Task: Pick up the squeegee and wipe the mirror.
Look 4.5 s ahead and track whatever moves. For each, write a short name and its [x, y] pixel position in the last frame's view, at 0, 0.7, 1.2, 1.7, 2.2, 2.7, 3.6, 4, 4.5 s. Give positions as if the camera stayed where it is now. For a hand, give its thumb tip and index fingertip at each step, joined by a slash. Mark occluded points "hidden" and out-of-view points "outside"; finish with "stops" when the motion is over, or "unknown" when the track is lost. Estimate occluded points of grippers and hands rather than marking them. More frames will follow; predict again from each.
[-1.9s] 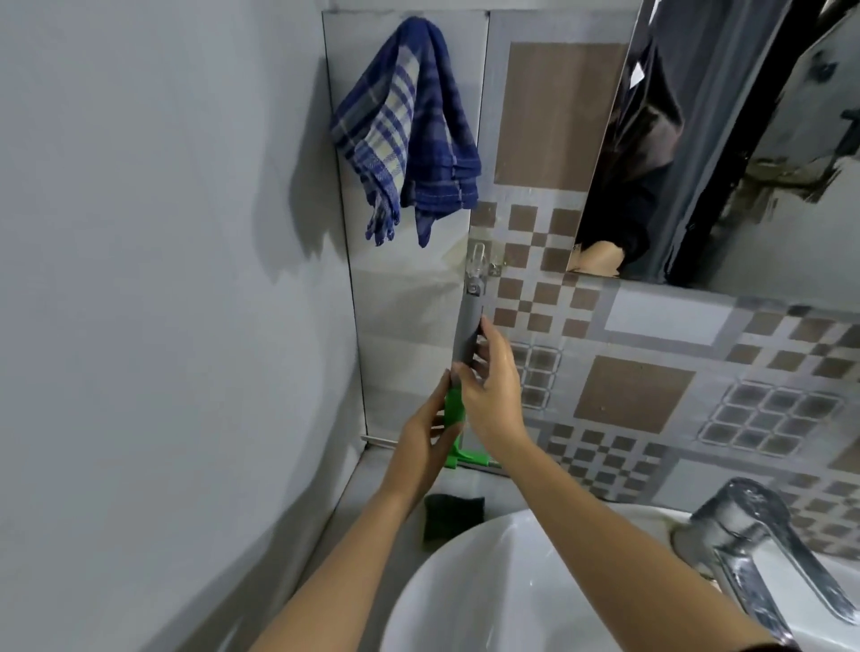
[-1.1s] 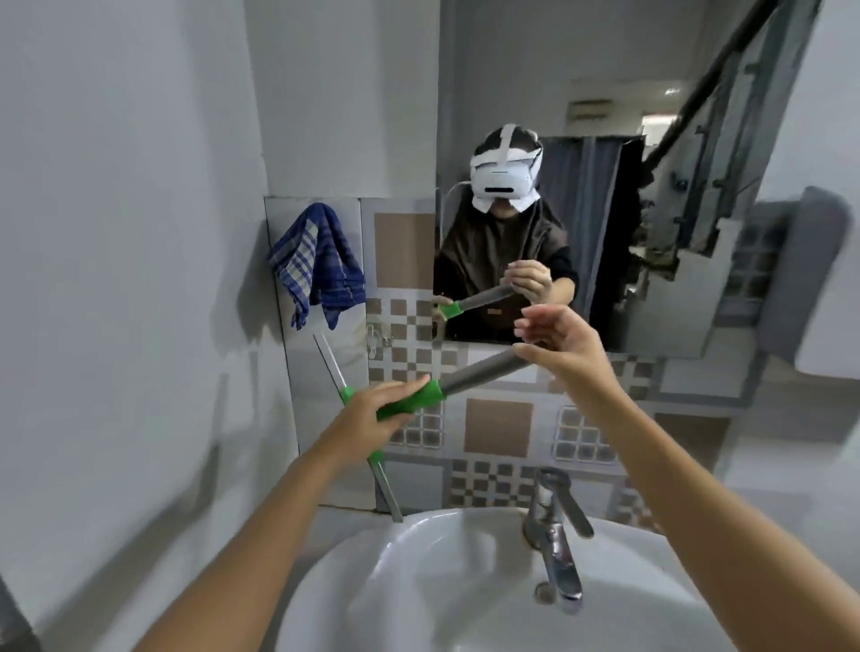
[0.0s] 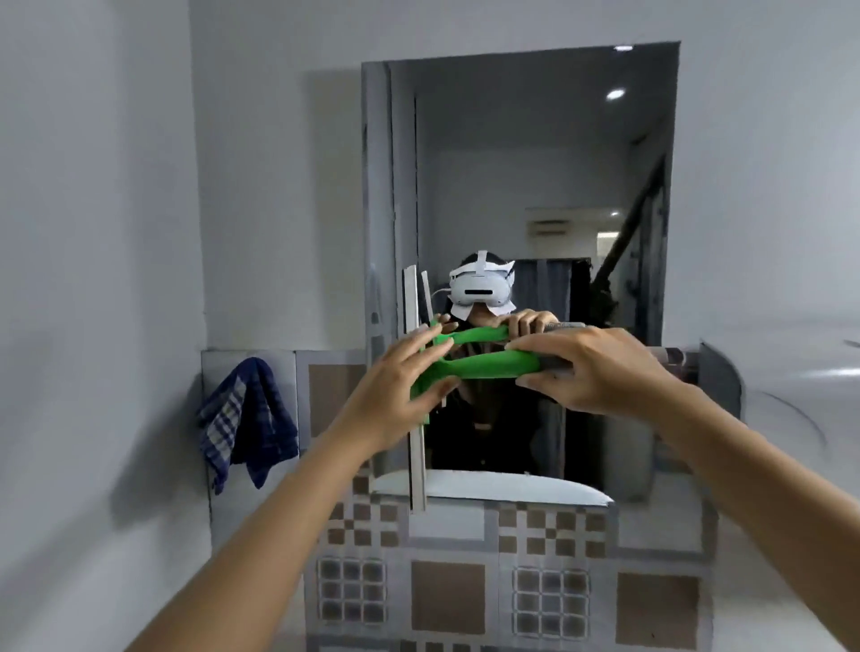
green and grey squeegee: [494, 364] [435, 157] [449, 151] [489, 147] [600, 142] [617, 184] [460, 229] [432, 232] [429, 242]
left hand: [460, 384]/[456, 339] [425, 325]/[387, 289] [427, 324]/[387, 288] [429, 321]/[385, 287] [432, 319]/[388, 288] [431, 322]/[385, 289] [427, 339]/[389, 293] [424, 347]/[390, 298] [430, 371]/[392, 329]
right hand: [518, 385]/[502, 346] [447, 166]/[437, 136] [466, 158]/[455, 130] [507, 157]/[495, 124] [628, 161]/[623, 128] [626, 221]/[626, 210] [454, 257]/[479, 249] [440, 265]/[469, 219] [454, 279]/[447, 226]

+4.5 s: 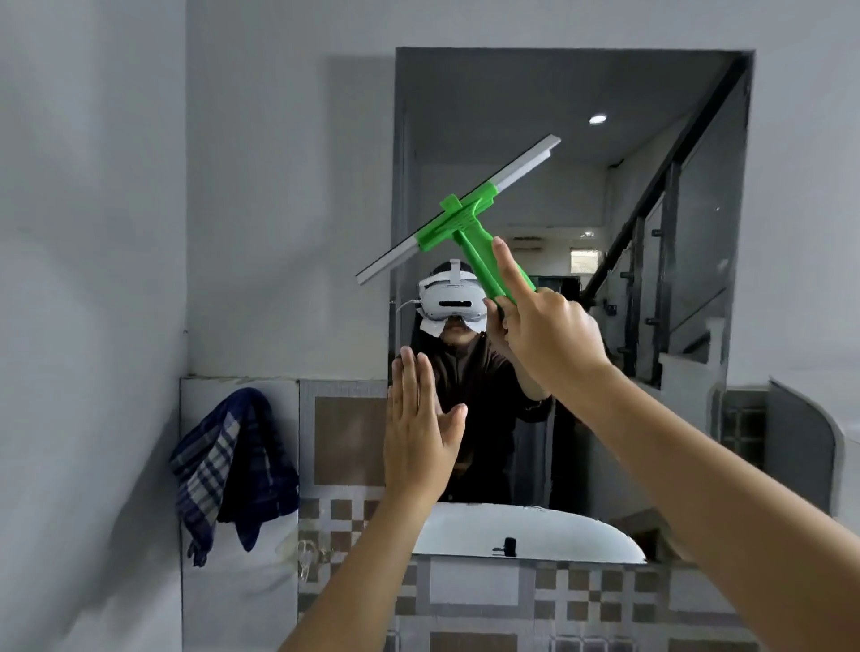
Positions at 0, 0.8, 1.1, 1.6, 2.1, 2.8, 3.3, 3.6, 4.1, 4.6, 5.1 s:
green and grey squeegee: [484, 253] [647, 284] [689, 304] [676, 337] [614, 384] [504, 384] [503, 393] [513, 401] [533, 401] [590, 410] [663, 436]
left hand: [462, 403]/[419, 353] [479, 421]/[424, 367] [467, 419]/[415, 367] [470, 428]/[417, 372] [460, 430]/[419, 377] [455, 455]/[420, 403] [451, 494]/[420, 441] [454, 501]/[419, 452] [456, 501]/[419, 455] [445, 470]/[415, 426] [445, 313]/[418, 273]
right hand: [502, 298]/[501, 235] [683, 315]/[663, 256] [722, 345]/[709, 279] [686, 386]/[700, 319] [585, 409]/[627, 368] [480, 419]/[523, 374] [507, 450]/[529, 392] [544, 459]/[541, 394] [589, 472]/[561, 407] [659, 449]/[619, 400] [734, 534]/[697, 439]

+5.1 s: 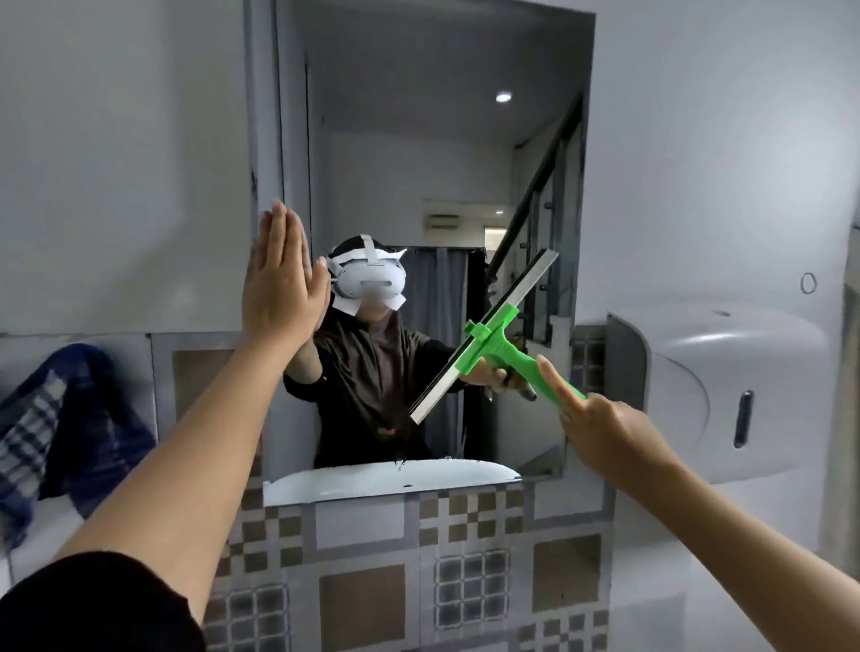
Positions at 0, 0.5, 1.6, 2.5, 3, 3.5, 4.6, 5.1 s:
green and grey squeegee: [521, 364] [517, 402] [371, 455] [498, 494] [465, 520] [392, 540] [365, 550] [341, 527]
left hand: [316, 255]/[287, 214] [317, 263]/[289, 213] [318, 317]/[300, 261] [326, 330]/[306, 276] [324, 331]/[301, 278] [321, 359]/[304, 305] [331, 408]/[321, 359] [274, 568]/[302, 493]
right hand: [574, 439]/[546, 362] [519, 458]/[542, 393] [387, 522]/[399, 460] [503, 566]/[520, 487] [436, 564]/[478, 508] [375, 610]/[412, 540] [368, 623]/[389, 546] [373, 568]/[335, 493]

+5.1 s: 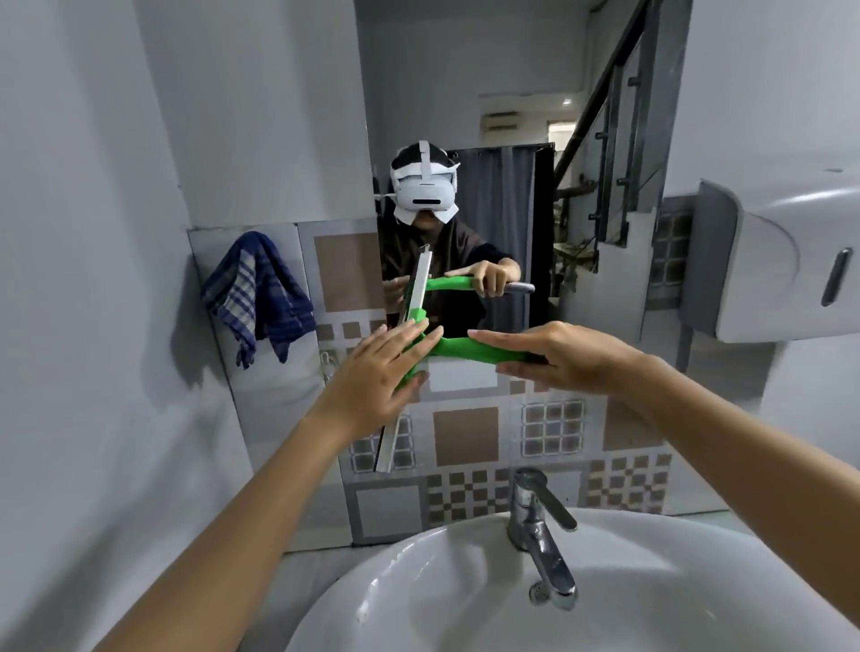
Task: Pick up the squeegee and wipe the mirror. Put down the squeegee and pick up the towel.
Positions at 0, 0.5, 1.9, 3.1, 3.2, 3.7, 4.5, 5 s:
green and grey squeegee: [468, 350] [377, 376] [328, 497] [347, 479] stops
blue plaid towel: [257, 296] [257, 296] [257, 296] [257, 296] [257, 296] [270, 299] [311, 312] [385, 383]
left hand: [425, 372]/[436, 328] [355, 398]/[359, 354] [336, 522]/[308, 488] [310, 464]/[302, 438] [256, 388]/[249, 372] [262, 261]/[262, 225] [323, 250]/[299, 219] [372, 321]/[374, 288]
right hand: [499, 365]/[466, 321] [405, 367]/[372, 329] [309, 469]/[328, 410] [335, 439]/[336, 400] [327, 385]/[325, 354] [293, 275]/[285, 273] [313, 178]/[294, 176] [405, 298]/[395, 286]

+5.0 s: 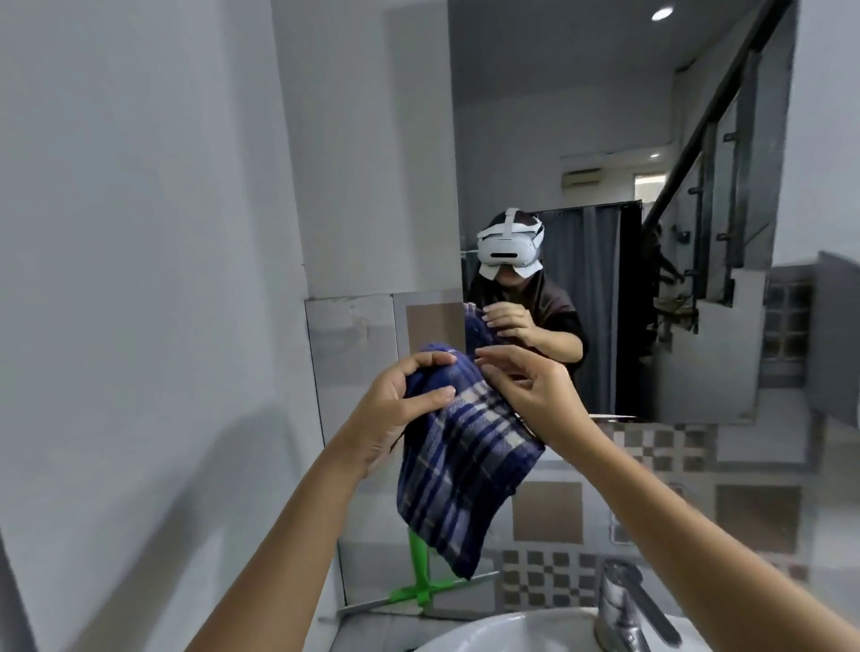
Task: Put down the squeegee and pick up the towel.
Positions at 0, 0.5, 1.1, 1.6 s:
blue plaid towel: [464, 450] [469, 440] [468, 444] [502, 436]
left hand: [456, 392]/[457, 361] [472, 403]/[464, 356] [465, 403]/[457, 354] [491, 409]/[490, 362]
right hand: [486, 370]/[476, 358] [508, 424]/[496, 388] [510, 415]/[493, 391] [535, 406]/[536, 369]

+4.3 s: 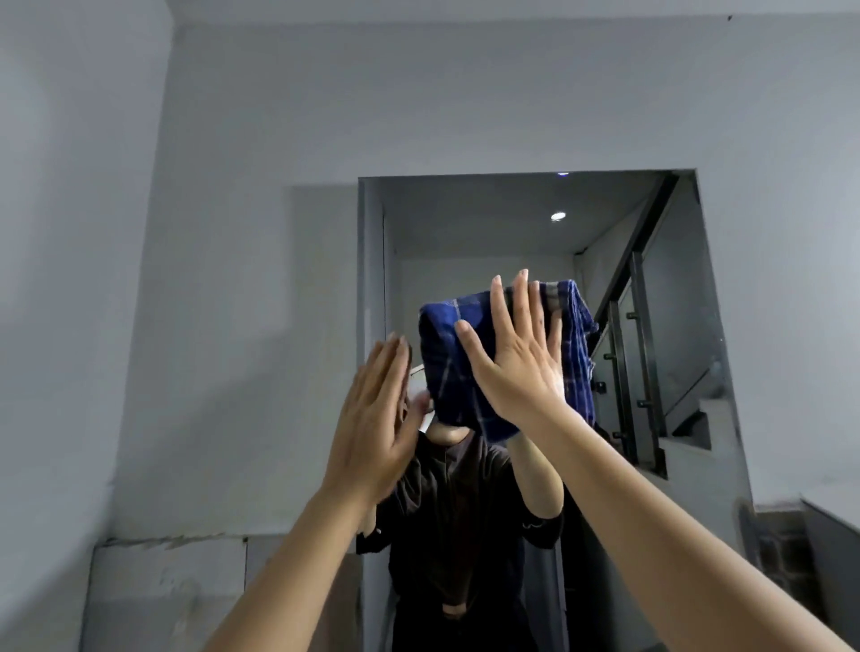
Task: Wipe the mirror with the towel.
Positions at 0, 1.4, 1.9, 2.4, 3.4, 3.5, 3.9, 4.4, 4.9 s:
blue plaid towel: [505, 356] [450, 310] [542, 354] [677, 375] [673, 505] [670, 528] [429, 631] outside outside
left hand: [431, 388]/[408, 332] [431, 502]/[397, 443] [424, 532]/[397, 479] [423, 320]/[403, 272] [428, 401]/[412, 343] [428, 415]/[414, 355] [421, 455]/[414, 393] [421, 476]/[413, 423] [379, 644]/[379, 581]
right hand: [463, 324]/[500, 273] [386, 300]/[427, 241] [488, 389]/[467, 320] [632, 337]/[688, 298] [620, 465]/[668, 413] [629, 477]/[688, 444] [364, 642]/[397, 553] [662, 643]/[732, 604] outside

